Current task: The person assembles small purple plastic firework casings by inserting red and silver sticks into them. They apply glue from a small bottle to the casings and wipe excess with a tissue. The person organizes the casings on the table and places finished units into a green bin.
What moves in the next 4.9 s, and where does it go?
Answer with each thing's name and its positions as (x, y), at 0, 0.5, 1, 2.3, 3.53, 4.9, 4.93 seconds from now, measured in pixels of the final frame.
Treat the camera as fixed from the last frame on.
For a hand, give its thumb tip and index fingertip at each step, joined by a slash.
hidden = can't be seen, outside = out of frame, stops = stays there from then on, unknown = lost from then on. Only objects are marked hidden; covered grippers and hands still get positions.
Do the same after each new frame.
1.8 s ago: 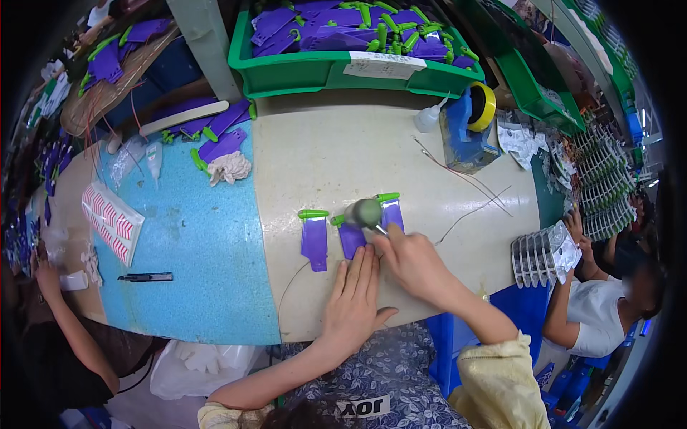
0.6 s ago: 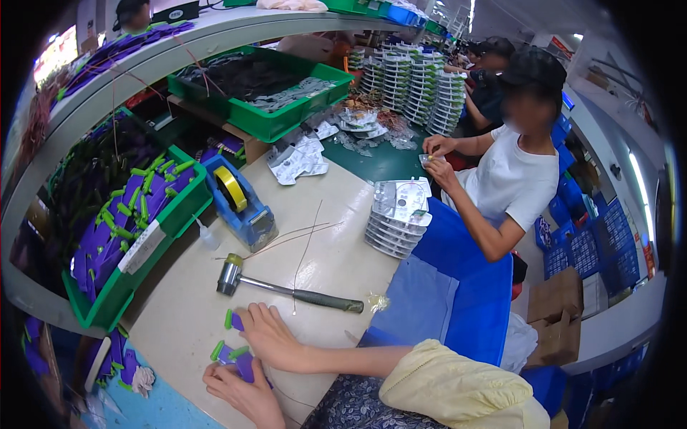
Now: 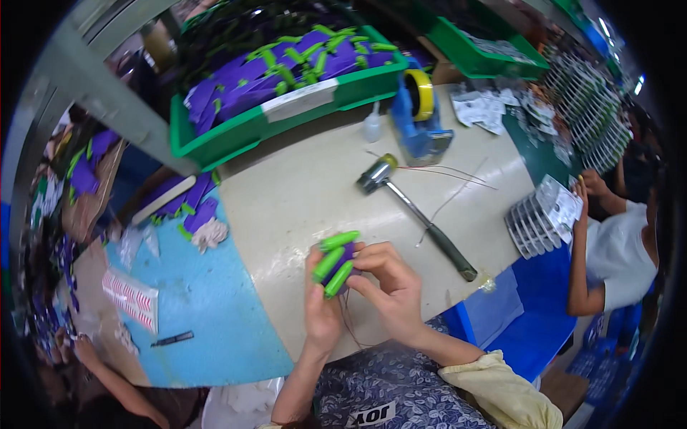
small white glue bottle: (372, 127) (372, 127) (372, 127) (400, 304) (403, 322) (324, 145) (322, 145)
bunch of three wired purple casings with green tips: (336, 264) (359, 287) (370, 301) (316, 287) (335, 298) (302, 301) (301, 301)
left hand: (321, 280)/(332, 233) (362, 297)/(354, 269) (363, 314)/(358, 292) (311, 297)/(294, 270) (324, 312)/(307, 279) (303, 308)/(284, 291) (302, 308)/(282, 291)
right hand: (350, 278)/(352, 262) (348, 308)/(345, 257) (356, 321)/(346, 285) (383, 331)/(393, 293) (381, 349)/(401, 303) (322, 155)/(325, 138) (322, 156)/(325, 137)

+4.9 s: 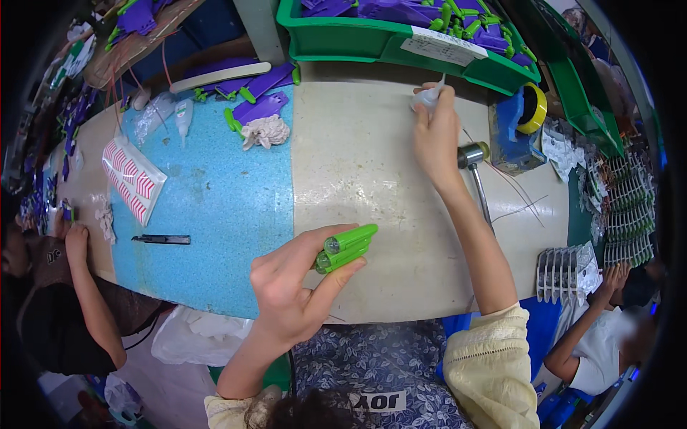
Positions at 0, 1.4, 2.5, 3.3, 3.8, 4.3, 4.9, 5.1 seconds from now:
mallet with metal shaft and dark grip: (481, 198) (481, 198) (467, 191) outside outside stops
crumpled white tissue: (265, 132) (380, 175) (394, 98) stops
bunch of three wired purple casings with green tips: (346, 248) (331, 256) (129, 2) (135, 20) stops
stack of purple casings with green tips: hidden hidden hidden hidden hidden (342, 213) (248, 129) (249, 132)
single thin wire: (517, 210) (517, 210) (517, 210) (517, 210) (520, 204) (497, 172) stops
left hand: (357, 259)/(345, 231) (343, 258)/(329, 226) (134, 6)/outside (360, 46)/(373, 16) (395, 20)/(393, 3) (356, 200)/(343, 170) (236, 132)/(232, 124) (248, 148)/(243, 129)
right hand: (418, 110)/(429, 93) (399, 192)/(394, 180) (480, 232)/(495, 221) outside (513, 205)/(513, 193) (378, 245)/(392, 182) (274, 134)/(272, 126) (274, 87)/(290, 81)

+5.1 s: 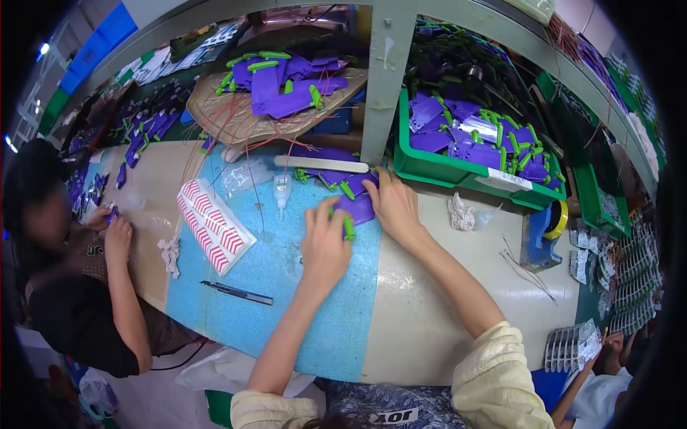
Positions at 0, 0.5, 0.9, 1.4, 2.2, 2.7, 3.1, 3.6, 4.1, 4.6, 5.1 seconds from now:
small white glue bottle: (482, 218) (482, 218) (482, 218) (482, 218) (482, 218) (482, 218) (482, 218) (482, 218) (482, 218) (482, 218) (499, 215)
stack of purple casings with green tips: (346, 220) (403, 291) (395, 295) (368, 296) (376, 268) (371, 248) (408, 267) (341, 284) (414, 305) (451, 342) (460, 332)
small stack of purple casings with green tips: (368, 180) (415, 250) (453, 292) (426, 281) (420, 289) (396, 212) (457, 283) (425, 259) (463, 303) (512, 314) (528, 312)
left hand: (341, 233)/(342, 216) (398, 297)/(398, 281) (390, 267)/(411, 270) (384, 291)/(385, 286) (390, 262)/(387, 270) (362, 253)/(364, 225) (423, 259)/(426, 253) (368, 282)/(365, 287) (423, 297)/(421, 277) (456, 329)/(459, 330) (458, 353)/(463, 359)
right hand: (369, 184)/(381, 180) (417, 262)/(429, 258) (425, 307)/(430, 285) (421, 286)/(419, 268) (416, 277)/(416, 252) (403, 223)/(412, 213) (423, 307)/(441, 284) (416, 267)/(420, 245) (436, 323)/(442, 294) (510, 324)/(516, 304) (488, 221)/(496, 216)

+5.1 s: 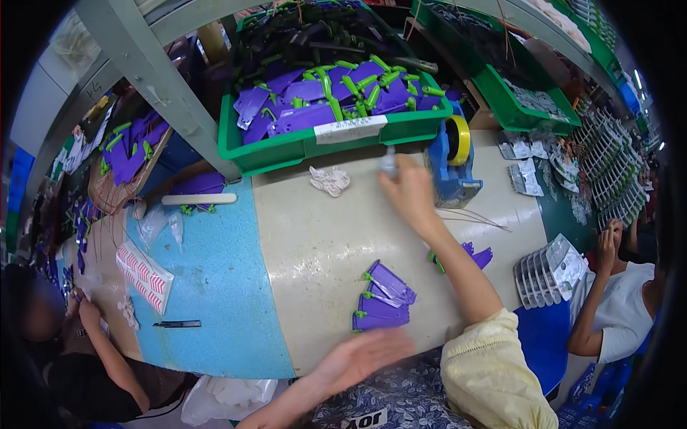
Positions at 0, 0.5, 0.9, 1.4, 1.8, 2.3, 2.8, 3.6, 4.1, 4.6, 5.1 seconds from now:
small white glue bottle: (389, 164) (403, 162) stops
crumpled white tissue: (330, 180) (330, 180) (330, 180) (330, 180) (330, 180) (330, 180) (330, 180) (330, 180) (330, 180) (348, 166) (178, 236)
loose handful of purple casings with green tips: hidden (347, 93) (338, 96) (327, 92) (314, 68) (292, 210) (302, 212) (298, 211) (283, 211) (282, 223) (282, 223)
thick stack of purple casings with green tips: hidden hidden hidden hidden hidden hidden hidden hidden hidden (290, 261) (322, 295)
left hand: (379, 327)/(400, 329) (317, 122)/(311, 74) (323, 132)/(318, 78) (322, 122)/(309, 59) (307, 137)/(318, 62) (301, 242)/(290, 195) (314, 233)/(294, 203) (312, 230)/(293, 202) (297, 227)/(266, 193) (291, 255)/(286, 233) (319, 272)/(320, 265)
right hand: (381, 174)/(390, 166) (391, 112)/(399, 65) (367, 123)/(341, 65) (311, 82)/(325, 63) (302, 95)/(313, 76) (290, 194)/(299, 176) (227, 86)/(232, 83) (225, 88)/(234, 84) (299, 147)/(302, 128) (357, 170)/(357, 155) (343, 270)/(344, 245)

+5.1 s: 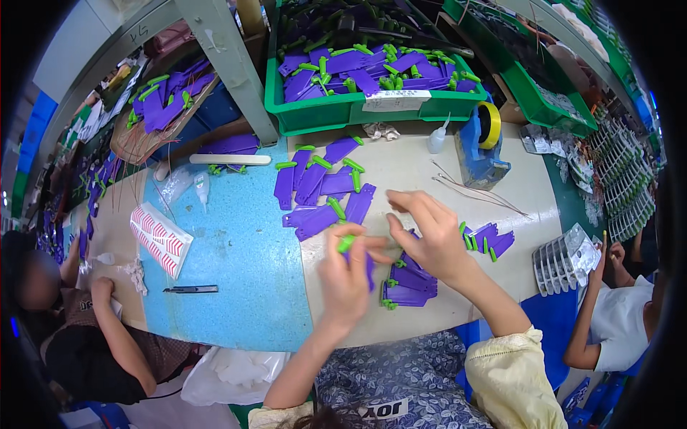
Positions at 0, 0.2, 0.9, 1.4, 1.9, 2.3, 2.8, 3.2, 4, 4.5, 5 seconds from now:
thick stack of purple casings with green tips: (356, 257) (345, 246) (287, 268) (321, 221) (295, 251) (323, 277) (315, 237) (316, 237) (327, 236) (335, 242) (377, 186)
small stack of purple casings with green tips: hidden hidden hidden (401, 187) (347, 233) (345, 271) (407, 222) (350, 235) (372, 172) (376, 240) (447, 177)
left hand: (356, 233)/(357, 226) (334, 219)/(342, 206) (252, 247)/(269, 239) (331, 219)/(314, 202) (313, 238)/(308, 241) (301, 253)/(327, 254) (331, 233)/(323, 228) (327, 218)/(336, 213) (337, 242)/(327, 225) (334, 225)/(349, 217) (366, 186)/(366, 168)
right hand: (381, 232)/(384, 207) (388, 171)/(396, 148) (300, 289)/(301, 219) (392, 204)/(398, 191) (347, 263)/(356, 236) (338, 304)/(354, 274) (396, 226)/(399, 216) (337, 270)/(343, 231) (364, 190)/(367, 168) (365, 255)/(365, 235) (429, 189)/(434, 188)

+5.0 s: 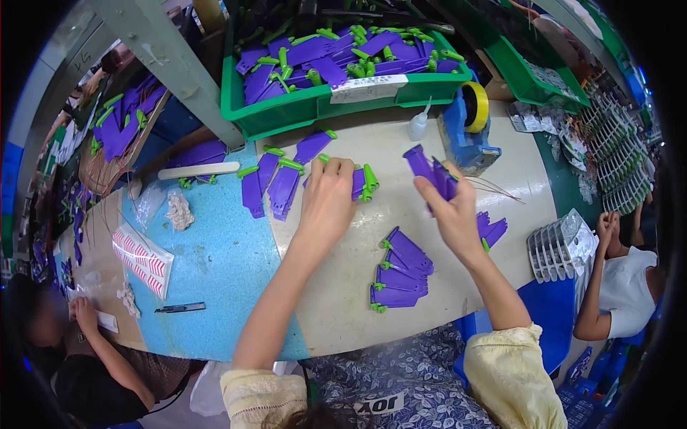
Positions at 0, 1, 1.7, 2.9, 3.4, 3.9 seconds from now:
thick stack of purple casings with green tips: (359, 182) (324, 177) (346, 224) (405, 261) (409, 256) (409, 256)
small stack of purple casings with green tips: (433, 175) (321, 147) (401, 243) (461, 210) stops
left hand: (346, 184)/(344, 165) (320, 195)/(311, 172) (369, 216)/(371, 207) (386, 247)/(386, 229) (389, 250)/(388, 238) (390, 251)/(390, 239)
right hand: (414, 185)/(419, 183) (335, 150)/(327, 132) (378, 254)/(392, 219) (409, 250)/(400, 237) unknown

